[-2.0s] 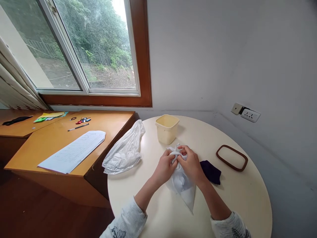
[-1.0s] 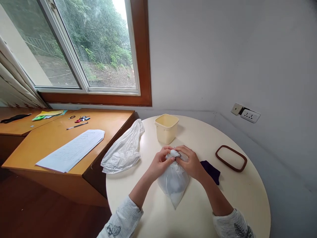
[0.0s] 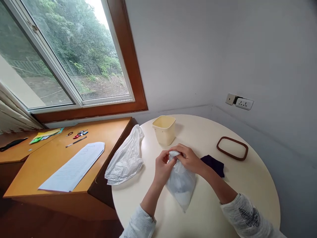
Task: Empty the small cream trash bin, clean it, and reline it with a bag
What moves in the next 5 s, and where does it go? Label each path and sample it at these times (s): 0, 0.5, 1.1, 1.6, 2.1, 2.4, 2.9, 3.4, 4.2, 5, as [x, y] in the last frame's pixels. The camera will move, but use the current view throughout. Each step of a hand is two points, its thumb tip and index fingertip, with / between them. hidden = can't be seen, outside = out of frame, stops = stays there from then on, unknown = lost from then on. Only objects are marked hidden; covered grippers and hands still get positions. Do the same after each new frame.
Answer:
small knotted white trash bag: [181, 180] [186, 179] [179, 174] [172, 179] [179, 173] [172, 177] [170, 177] [171, 163] [199, 124] [197, 125]
left hand: [177, 157]/[176, 155] [177, 156]/[175, 157] [179, 157]/[176, 150] [177, 163]/[180, 163] [182, 154]/[184, 151] [182, 159]/[182, 160] [172, 155]/[173, 153] [161, 146]/[168, 147] [167, 153]/[170, 152] [168, 160]/[164, 165]
right hand: [179, 155]/[169, 152] [179, 152]/[170, 155] [174, 146]/[169, 144] [179, 150]/[177, 151] [181, 146]/[179, 144] [178, 147]/[178, 144] [182, 138]/[179, 132] [183, 170]/[175, 156] [204, 123]/[202, 121] [200, 123]/[200, 122]

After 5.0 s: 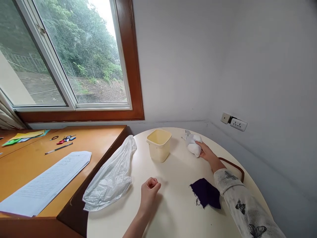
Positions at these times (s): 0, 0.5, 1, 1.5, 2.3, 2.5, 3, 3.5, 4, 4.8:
small cream trash bin: [159, 145] [159, 145] [159, 145] [159, 145] [159, 164] [160, 172] [161, 170] [160, 167] stops
purple cloth: [206, 193] [206, 193] [206, 193] [206, 193] [206, 193] [206, 193] [201, 189] [204, 189] [185, 208] [168, 210]
left hand: [160, 184]/[156, 190] [159, 179]/[156, 186] [158, 185]/[154, 188] [158, 180]/[153, 188] [157, 175]/[140, 161] [160, 183]/[141, 159] [159, 188]/[140, 162] [165, 198]/[166, 196] [181, 201]/[178, 205] [175, 204]/[174, 192]
right hand: [197, 142]/[197, 140] [199, 143]/[200, 140] [209, 129]/[220, 127] [163, 142]/[162, 132] [171, 167]/[169, 166] [176, 177]/[170, 169] [202, 195]/[201, 193] [211, 174]/[211, 177] [188, 191]/[186, 193] [174, 184]/[172, 186]

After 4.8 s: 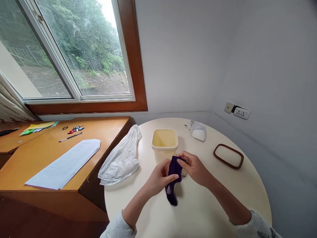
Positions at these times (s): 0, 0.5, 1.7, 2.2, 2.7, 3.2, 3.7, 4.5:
purple cloth: [173, 177] [179, 172] [180, 185] [179, 186] [181, 184] [181, 184] [179, 180] [178, 180]
left hand: [180, 175]/[178, 168] [181, 180]/[183, 179] [152, 177]/[151, 178] [165, 165]/[167, 160] [167, 166]/[170, 161] [165, 193]/[166, 176] [176, 191]/[177, 174] [156, 189]/[159, 174]
right hand: [178, 159]/[177, 162] [179, 146]/[180, 155] [208, 171]/[210, 176] [207, 169]/[206, 174] [208, 169]/[207, 171] [212, 170]/[209, 168] [180, 188]/[176, 173] [202, 177]/[199, 165]

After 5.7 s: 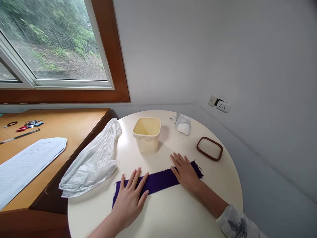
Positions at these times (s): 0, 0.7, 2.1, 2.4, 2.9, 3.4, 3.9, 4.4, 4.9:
purple cloth: [158, 181] [161, 182] [168, 181] [149, 188] [149, 188] [154, 186] stops
left hand: [147, 192]/[149, 174] [129, 191]/[134, 178] [138, 192]/[143, 187] [135, 176]/[143, 185] [142, 181]/[144, 180] [141, 177]/[143, 177] [151, 190]/[145, 190] [146, 184]/[142, 190] [140, 182]/[138, 189]
right hand: [172, 167]/[171, 156] [189, 161]/[187, 157] [198, 158]/[198, 151] [155, 173]/[151, 156] [153, 187]/[147, 176] [135, 223]/[122, 228] [167, 175]/[161, 177] [167, 175]/[161, 171] [165, 176]/[161, 172]

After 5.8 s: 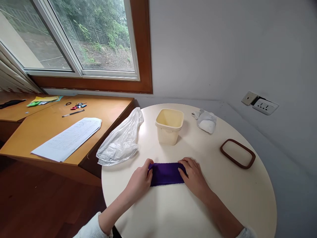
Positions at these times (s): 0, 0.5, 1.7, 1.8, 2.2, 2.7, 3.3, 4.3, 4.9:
small cream trash bin: [169, 126] [169, 126] [169, 126] [169, 126] [169, 126] [169, 126] [169, 126] [169, 126] [171, 134]
purple cloth: [167, 174] [166, 174] [166, 174] [167, 174] [164, 174] [185, 169] [176, 172] [177, 169] [196, 164]
left hand: [151, 169]/[154, 167] [151, 175]/[151, 168] [149, 187]/[156, 172] [146, 188]/[154, 174] [146, 187]/[153, 177] [166, 196]/[174, 188] [161, 180]/[167, 184] [160, 135]/[152, 114] [164, 146]/[162, 145]
right hand: [182, 168]/[178, 163] [182, 168]/[178, 163] [186, 167]/[185, 166] [186, 167]/[189, 169] [178, 172]/[178, 172] [199, 160]/[201, 152] [179, 172]/[175, 157] [179, 181]/[172, 168] [206, 161]/[201, 155]

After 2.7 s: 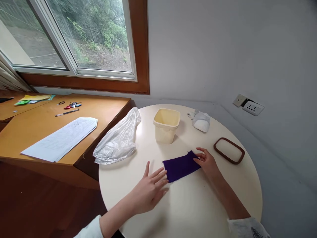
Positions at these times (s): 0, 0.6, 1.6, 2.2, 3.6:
small cream trash bin: [166, 126] [166, 126] [166, 126] [168, 132] [184, 157]
purple cloth: [181, 166] [173, 168] [174, 166] [191, 160] [175, 150]
left hand: [163, 190]/[171, 184] [159, 176]/[164, 180] [158, 133]/[150, 114] [162, 143]/[160, 142] [173, 167]/[173, 161]
right hand: [194, 157]/[196, 149] [176, 168]/[172, 154] [175, 177]/[169, 165] [200, 156]/[196, 151] [174, 143]/[173, 144]

